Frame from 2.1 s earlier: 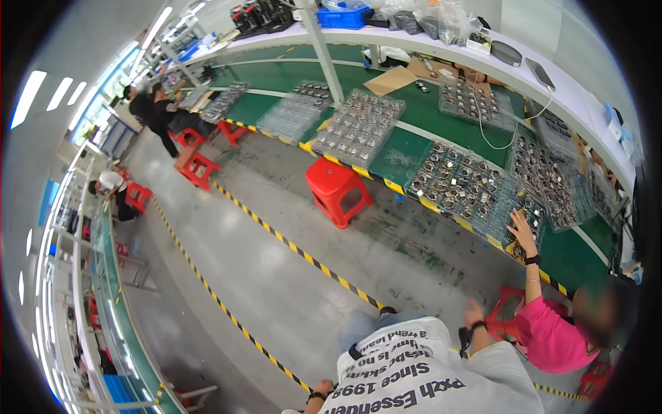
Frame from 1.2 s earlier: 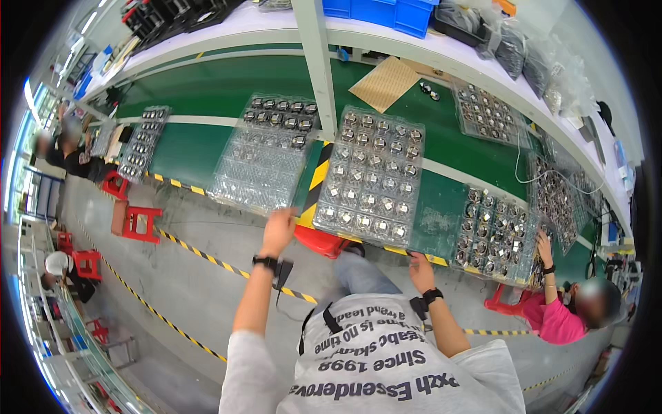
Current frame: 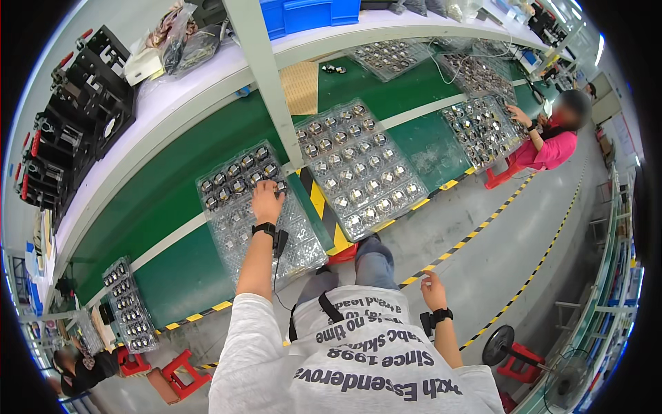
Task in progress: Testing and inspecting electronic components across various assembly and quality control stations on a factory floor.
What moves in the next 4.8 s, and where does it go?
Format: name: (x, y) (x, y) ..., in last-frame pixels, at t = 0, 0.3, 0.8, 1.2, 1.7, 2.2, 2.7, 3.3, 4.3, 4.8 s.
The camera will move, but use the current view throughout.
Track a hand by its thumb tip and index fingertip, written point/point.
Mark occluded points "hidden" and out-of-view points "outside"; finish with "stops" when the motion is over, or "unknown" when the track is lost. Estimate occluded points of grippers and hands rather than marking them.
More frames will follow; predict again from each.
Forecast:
full clear plastic tray of components: (359, 169) (359, 169) (359, 169) (359, 169) (359, 169) (359, 169) (359, 169) (352, 168) (359, 180) (374, 197)
round black component: (279, 187) (284, 185) (275, 176) (280, 200) (273, 212) (270, 191) stops
left hand: (280, 195)/(274, 189) (286, 194)/(278, 187) (275, 181)/(279, 182) (272, 206)/(285, 193) (261, 217)/(275, 203) (272, 198)/(269, 196) (272, 201)/(274, 194) (342, 220)/(338, 204) (370, 244)/(376, 244) (381, 247)/(378, 246)
right hand: (424, 283)/(425, 272) (419, 298)/(420, 289) (424, 317)/(425, 311) (414, 299)/(415, 294) (408, 304)/(409, 300) (409, 299)/(409, 295) (436, 233)/(436, 226) (410, 191)/(412, 183) (357, 115)/(354, 107) (388, 138)/(389, 138)

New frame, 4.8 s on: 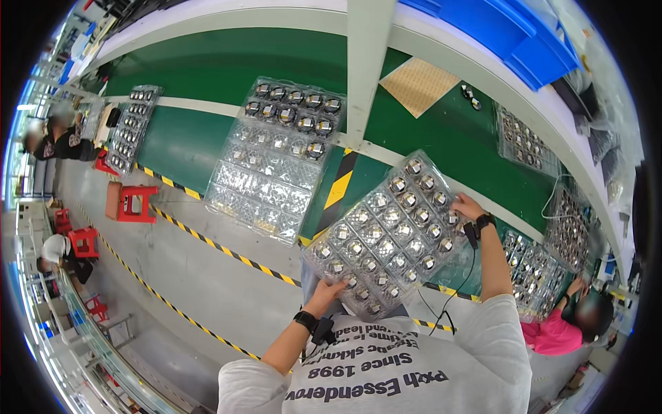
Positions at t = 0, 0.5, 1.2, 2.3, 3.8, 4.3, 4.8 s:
full clear plastic tray of components: (388, 235) (397, 250) (314, 209) (280, 164) (289, 294) (354, 388) (415, 413)
left hand: (347, 280)/(347, 275) (341, 258)/(335, 247) (263, 158)/(266, 146) (293, 103)/(304, 92) (257, 215)/(265, 220) (366, 331)/(366, 326) (453, 378)/(444, 375)
right hand: (452, 203)/(453, 202) (462, 257)/(461, 258) (363, 291)/(366, 285) (258, 236)/(266, 237) unknown

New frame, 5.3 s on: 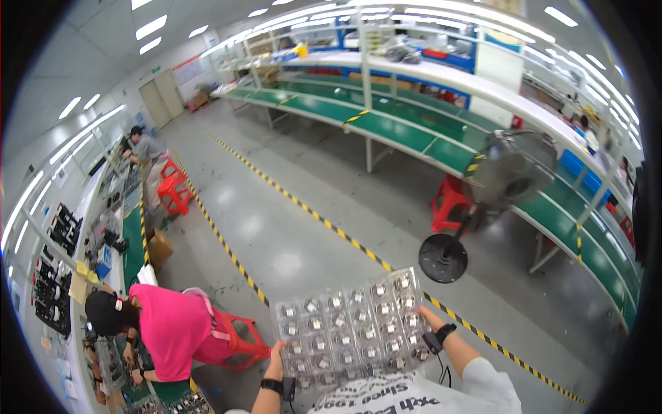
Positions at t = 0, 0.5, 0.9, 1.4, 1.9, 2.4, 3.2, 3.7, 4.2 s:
full clear plastic tray of components: (352, 331) (290, 230) (293, 176) (284, 140) (300, 114) (317, 112) (321, 107) (316, 105) (303, 104)
left hand: (285, 343)/(298, 341) (247, 249)/(257, 251) (257, 182)/(265, 187) (254, 155)/(259, 159) (280, 115)/(284, 122) (301, 113)/(303, 119) (307, 111)/(304, 114) (301, 107)/(298, 111) (281, 108)/(279, 111)
right hand: (416, 313)/(409, 314) (345, 214)/(342, 219) (342, 177)/(341, 182) (318, 132)/(318, 137) (329, 121)/(330, 127) (344, 120)/(344, 125) (346, 121)/(348, 125) (338, 117)/(342, 122) (322, 110)/(326, 113)

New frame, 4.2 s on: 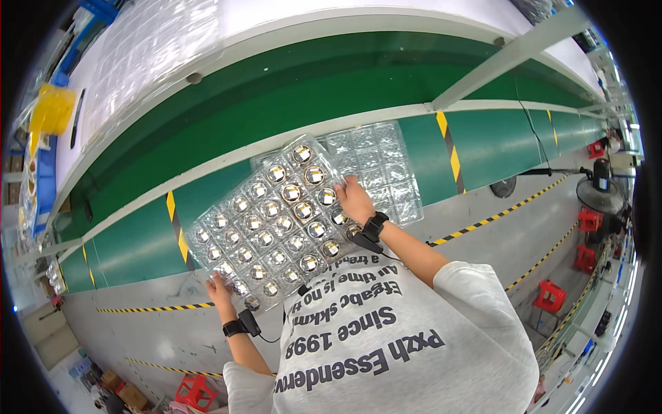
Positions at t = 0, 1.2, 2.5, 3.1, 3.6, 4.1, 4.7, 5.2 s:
full clear plastic tray of components: (272, 225) (278, 249) (238, 205) (239, 190) stops
clear tray with eleven components: (369, 176) (369, 176) (369, 176) (368, 171) (361, 173) (402, 172) (406, 155) (412, 155)
clear tray with eight components: hidden hidden hidden hidden hidden (327, 176) (345, 173) (358, 171)
round black component: hidden (344, 126) (344, 126) (357, 132) (356, 130) (387, 128) (397, 117) (400, 122)
left hand: (214, 272)/(218, 280) (268, 324)/(276, 329) (180, 242)/(180, 247) (229, 201)/(224, 188) (318, 198)/(306, 192) (355, 190)/(349, 184) (349, 194)/(348, 184) (339, 197)/(336, 187)
right hand: (337, 187)/(348, 182) (301, 195)/(308, 189) (298, 191)/(299, 185) (378, 183)/(376, 173) (381, 174)/(380, 170) (414, 170)/(415, 166) (424, 157)/(424, 153) (428, 156)/(428, 153)

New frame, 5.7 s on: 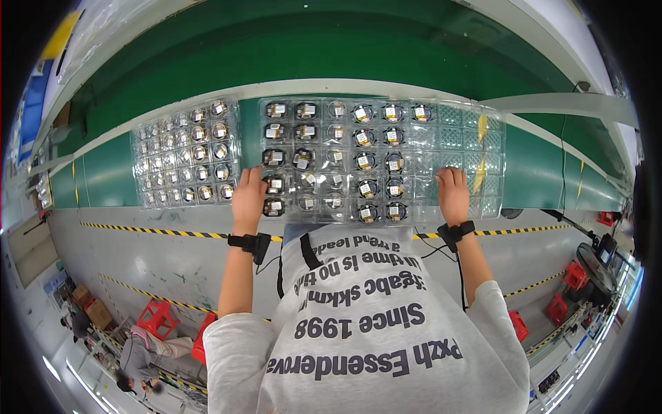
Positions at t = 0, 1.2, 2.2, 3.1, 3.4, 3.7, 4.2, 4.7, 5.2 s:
clear tray with eight components: (321, 161) (210, 159) (196, 164) stops
round black component: (421, 113) (432, 132) (425, 123) (426, 124) (426, 124) (426, 124) (429, 123) (436, 115) (446, 124)
round black component: hidden (306, 130) (284, 129) (280, 129) (273, 125) (278, 131) (287, 131) stops
left hand: (262, 182)/(262, 169) (185, 154)/(182, 142) (283, 133)/(284, 123) (276, 139)/(273, 119) (271, 135)/(268, 120) (277, 138)/(277, 128) (284, 145)/(289, 137) (306, 195)/(312, 186) (303, 201)/(308, 196)
right hand: (440, 179)/(442, 175) (433, 188)/(435, 185) (431, 176)/(433, 173) (430, 174)/(432, 171) (430, 175)/(432, 171) (431, 175)/(431, 172) (438, 176)/(436, 170) (448, 165)/(447, 161) (448, 170)/(448, 164)

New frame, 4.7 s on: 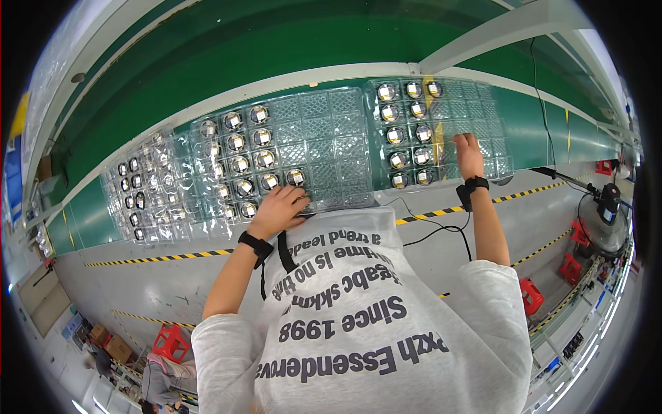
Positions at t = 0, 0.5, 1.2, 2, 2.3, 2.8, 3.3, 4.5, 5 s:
clear tray with seventeen components: (284, 154) (284, 150) (294, 142) (292, 146) (293, 146) (293, 147) (288, 154) (292, 139) (292, 139)
round black component: (434, 89) (445, 97) (452, 99) stops
round black component: (262, 137) (259, 134) (265, 128) (276, 122) (275, 124) (269, 128) (262, 122) (269, 113) (269, 113)
left hand: (300, 209)/(305, 197) (298, 216)/(302, 210) (289, 213)/(281, 189) (261, 217)/(231, 203) (248, 218)/(237, 199) (229, 208)/(223, 191) (220, 212)/(209, 192) (277, 226)/(269, 223) (267, 235)/(268, 230)
right hand: (458, 145)/(457, 141) (456, 150)/(456, 142) (374, 163)/(376, 137) (394, 146)/(391, 124) (392, 148)/(388, 124) (401, 138)/(401, 103) (413, 141)/(420, 104) (410, 142)/(418, 125) (344, 225)/(334, 213)

